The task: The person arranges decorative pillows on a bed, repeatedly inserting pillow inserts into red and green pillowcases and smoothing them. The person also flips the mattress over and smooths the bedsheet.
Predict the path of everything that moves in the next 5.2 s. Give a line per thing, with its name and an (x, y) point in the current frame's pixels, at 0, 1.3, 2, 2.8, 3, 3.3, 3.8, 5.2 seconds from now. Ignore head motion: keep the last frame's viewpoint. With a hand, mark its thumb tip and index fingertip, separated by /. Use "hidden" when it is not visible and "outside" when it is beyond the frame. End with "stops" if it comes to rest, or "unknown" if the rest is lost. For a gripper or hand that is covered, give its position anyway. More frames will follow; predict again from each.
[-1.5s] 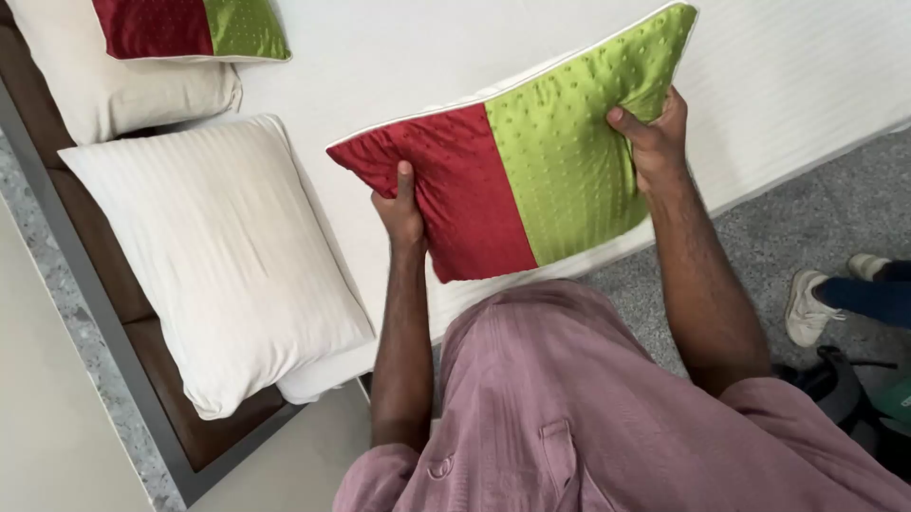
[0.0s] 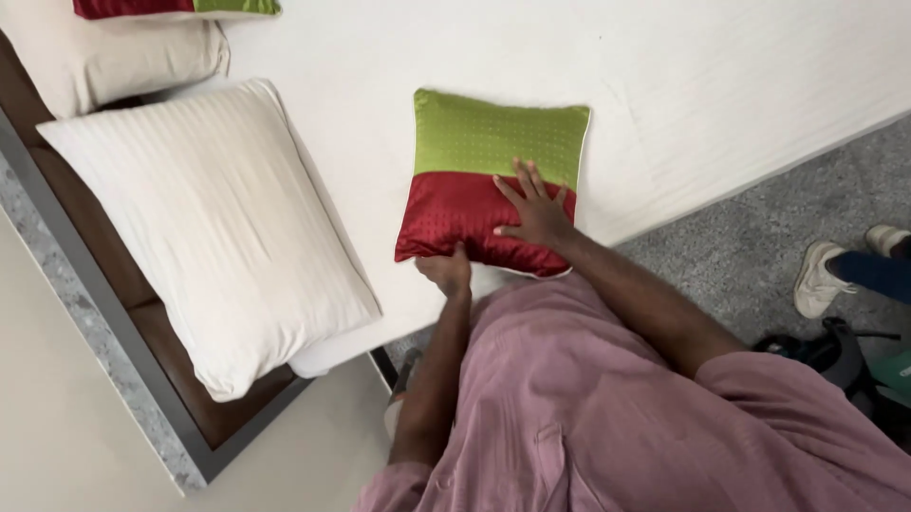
red and green cushion: (494, 181) (507, 182) (500, 179) (511, 176) (507, 174) (502, 172) (518, 150) (509, 191)
left hand: (459, 242)/(414, 253) (517, 154)/(502, 120) (500, 148)/(486, 122) (459, 216)/(427, 208) (445, 195)/(429, 215) (433, 188)/(430, 205) (428, 181)/(409, 186) (480, 182)/(449, 197)
right hand: (492, 229)/(493, 177) (507, 180)/(516, 143) (523, 131)/(542, 105) (549, 223)/(582, 208) (530, 237)/(558, 213) (555, 205)/(567, 187) (556, 163)/(572, 133) (506, 162)/(487, 145)

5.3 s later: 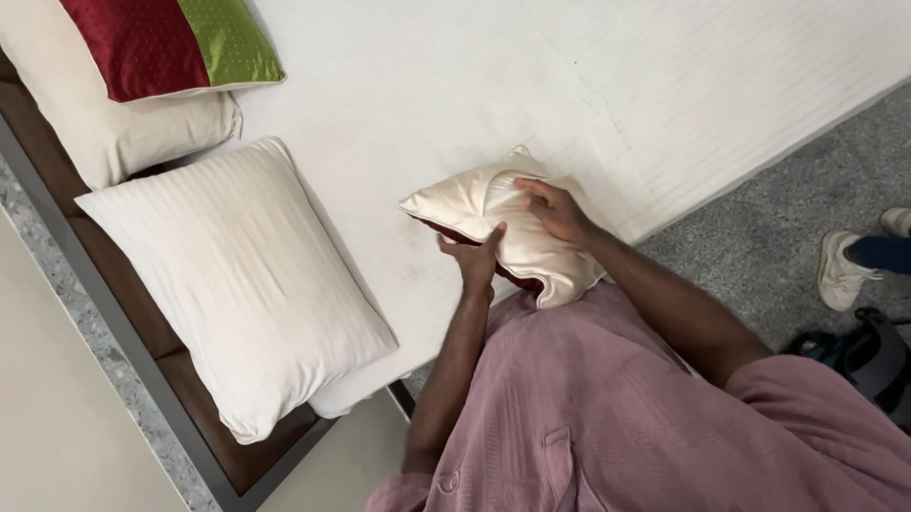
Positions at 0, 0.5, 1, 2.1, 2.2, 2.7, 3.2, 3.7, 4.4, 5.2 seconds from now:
red and green cushion: (510, 225) (517, 226) (531, 227) (546, 218) (541, 214) (544, 192) (548, 213) (542, 217) (481, 139) (513, 174)
left hand: (502, 226)/(440, 236) (480, 207)/(475, 210) (513, 229)/(512, 229) (516, 231)/(503, 227) (517, 229)/(505, 221) (508, 223)/(496, 216) (500, 236)/(490, 236) (496, 260)/(483, 249) (477, 179)/(472, 159) (477, 172)/(485, 184)
right hand: (521, 205)/(512, 180) (531, 213)/(539, 197) (513, 238)/(513, 239) (550, 170)/(557, 168) (544, 164)/(553, 161) (576, 135)/(574, 130) (604, 175)/(601, 165) (561, 181)/(588, 167) (495, 203)/(500, 161) (543, 217)/(540, 165)

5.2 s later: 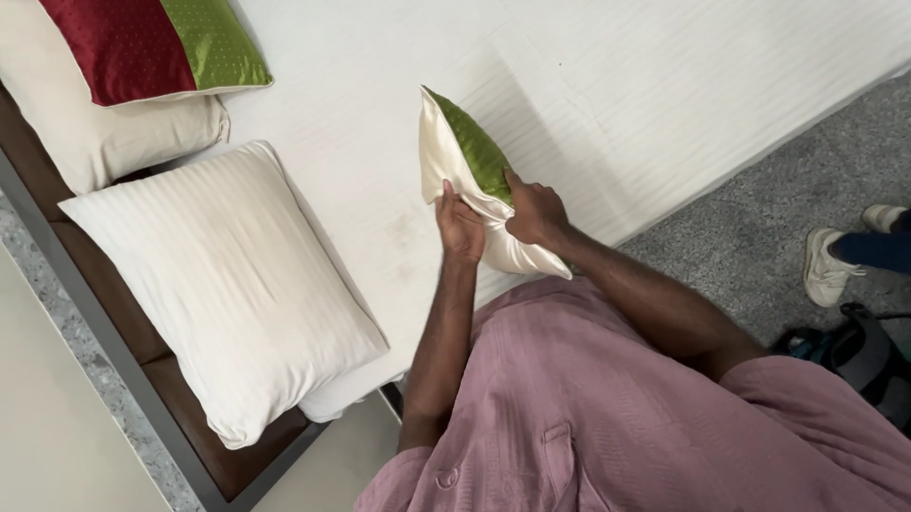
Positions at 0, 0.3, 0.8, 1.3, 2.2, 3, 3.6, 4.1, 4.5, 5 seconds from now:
red and green cushion: (480, 181) (469, 208) (440, 248) (420, 290) (340, 256) (298, 282) (293, 267) (300, 265) (299, 267) (298, 217)
left hand: (442, 179)/(451, 191) (412, 196)/(426, 206) (459, 277)/(393, 290) (411, 365)/(384, 355) (290, 303)/(264, 317) (237, 278)/(206, 273) (257, 246)/(224, 234) (283, 246)/(243, 237) (276, 244)/(232, 237) (300, 247)/(252, 240)
right hand: (511, 223)/(508, 171) (477, 223)/(479, 186) (481, 234)/(498, 230) (448, 252)/(464, 249) (347, 218)/(368, 214) (276, 262)/(280, 223) (271, 258)/(246, 231) (276, 259)/(250, 231) (286, 273)/(287, 231) (359, 262)/(355, 208)

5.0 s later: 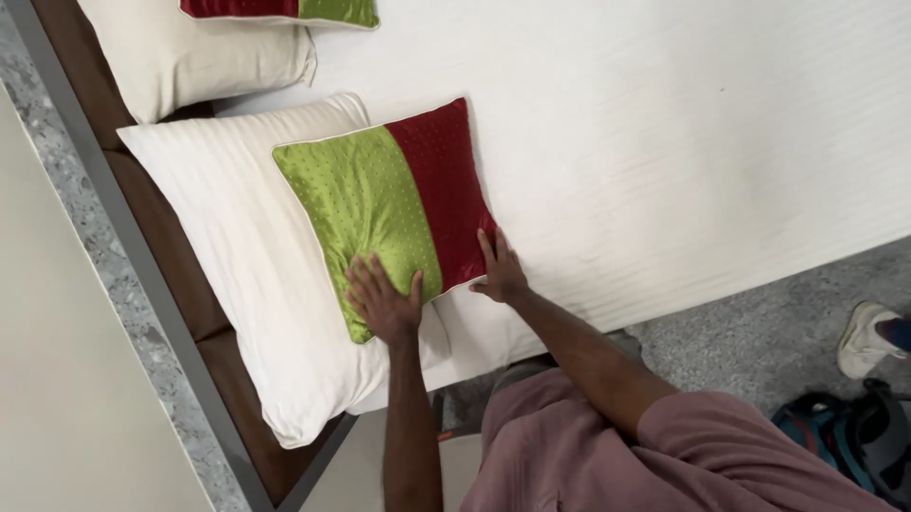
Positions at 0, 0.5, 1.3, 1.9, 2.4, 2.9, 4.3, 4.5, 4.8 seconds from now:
red and green cushion: (391, 213) (403, 211) (415, 204) (401, 246) stops
left hand: (423, 271)/(370, 253) (380, 288)/(368, 308) (374, 304)/(363, 301) (534, 404)/(503, 372) (568, 388)/(507, 366) (678, 364)/(645, 332) (833, 262)/(792, 251) outside outside
right hand: (469, 290)/(479, 228) (518, 244)/(523, 242) (447, 293)/(453, 231) (538, 388)/(517, 382) (811, 314)/(794, 283) (675, 379)/(655, 343) (908, 255)/(898, 206) outside outside

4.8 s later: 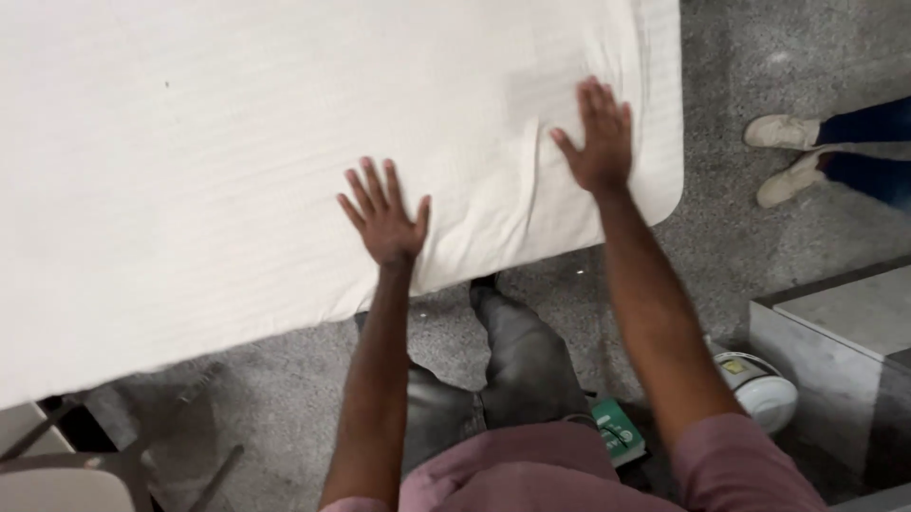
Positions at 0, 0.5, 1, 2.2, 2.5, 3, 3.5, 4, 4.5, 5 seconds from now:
left hand: (430, 195)/(386, 162) (403, 265)/(399, 238) (395, 284)/(320, 250) (384, 307)/(399, 272) (392, 285)/(399, 273) (409, 267)/(396, 286) (510, 238)/(450, 190) (512, 223)/(445, 179) (532, 223)/(470, 184) (484, 211)/(467, 192)
right hand: (553, 129)/(582, 84) (409, 232)/(419, 191) (460, 275)/(430, 239) (643, 200)/(602, 215) (684, 199)/(634, 202) (708, 151)/(661, 155) (477, 216)/(467, 180) (562, 145)/(622, 95) (600, 163)/(655, 107) (388, 306)/(356, 276)

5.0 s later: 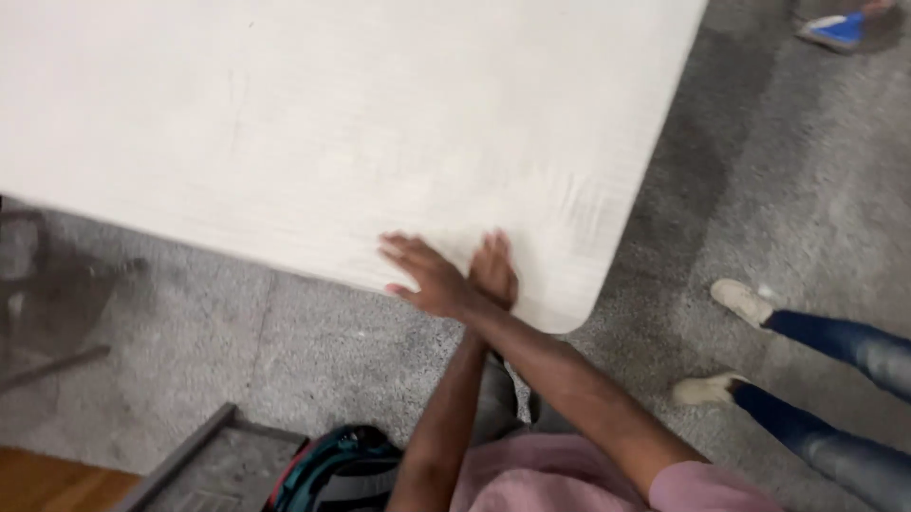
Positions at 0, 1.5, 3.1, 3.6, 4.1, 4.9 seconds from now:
left hand: (505, 263)/(502, 240) (515, 286)/(506, 273) (317, 284)/(272, 295) (533, 155)/(508, 128) (447, 251)/(404, 254) (454, 238)/(414, 238)
right hand: (384, 288)/(377, 248) (386, 194)/(365, 155) unknown

